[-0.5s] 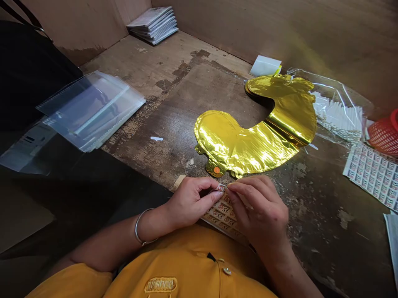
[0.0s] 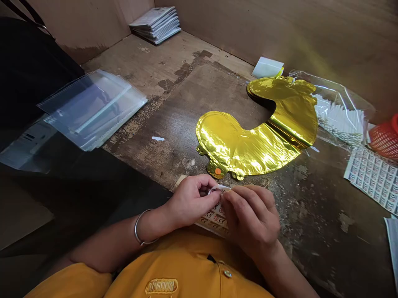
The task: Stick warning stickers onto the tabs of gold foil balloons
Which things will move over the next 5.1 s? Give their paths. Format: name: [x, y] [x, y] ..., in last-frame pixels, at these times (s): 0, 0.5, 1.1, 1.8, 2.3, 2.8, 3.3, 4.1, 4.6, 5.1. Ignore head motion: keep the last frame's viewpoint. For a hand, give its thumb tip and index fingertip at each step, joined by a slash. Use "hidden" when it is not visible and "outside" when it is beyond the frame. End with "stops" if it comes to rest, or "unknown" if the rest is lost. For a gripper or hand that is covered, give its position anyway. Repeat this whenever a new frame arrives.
white sheet of CE warning stickers: [218, 215] [227, 216] stops
small warning sticker: [220, 188] [253, 163] [227, 161] [223, 162] [220, 162] hidden hidden hidden hidden hidden
left hand: [222, 194]/[219, 198] [217, 190]/[219, 191] [216, 188]/[219, 188] [216, 187]/[219, 187] [216, 187]/[219, 187] [214, 189]/[215, 189] [212, 187]/[212, 189] [211, 185]/[211, 187] [219, 183]/[218, 184] [222, 181]/[219, 184]
right hand: [227, 198]/[224, 196] [249, 167]/[250, 169] [229, 161]/[230, 164] [226, 162]/[227, 164] [224, 161]/[227, 164] [233, 164]/[226, 156] [222, 167]/[219, 163] [230, 157]/[230, 163] [232, 143]/[240, 158] [235, 161]/[237, 144]

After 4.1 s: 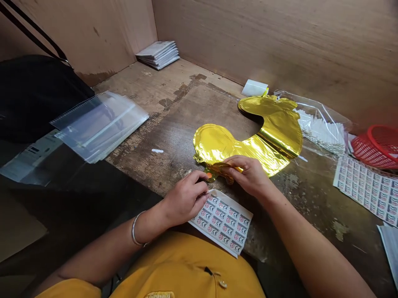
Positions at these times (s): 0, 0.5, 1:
left hand: [206, 194]/[207, 196] [213, 192]/[213, 193] [218, 190]/[214, 193]
right hand: [224, 168]/[224, 173] [225, 155]/[233, 168] [228, 171]/[230, 155]

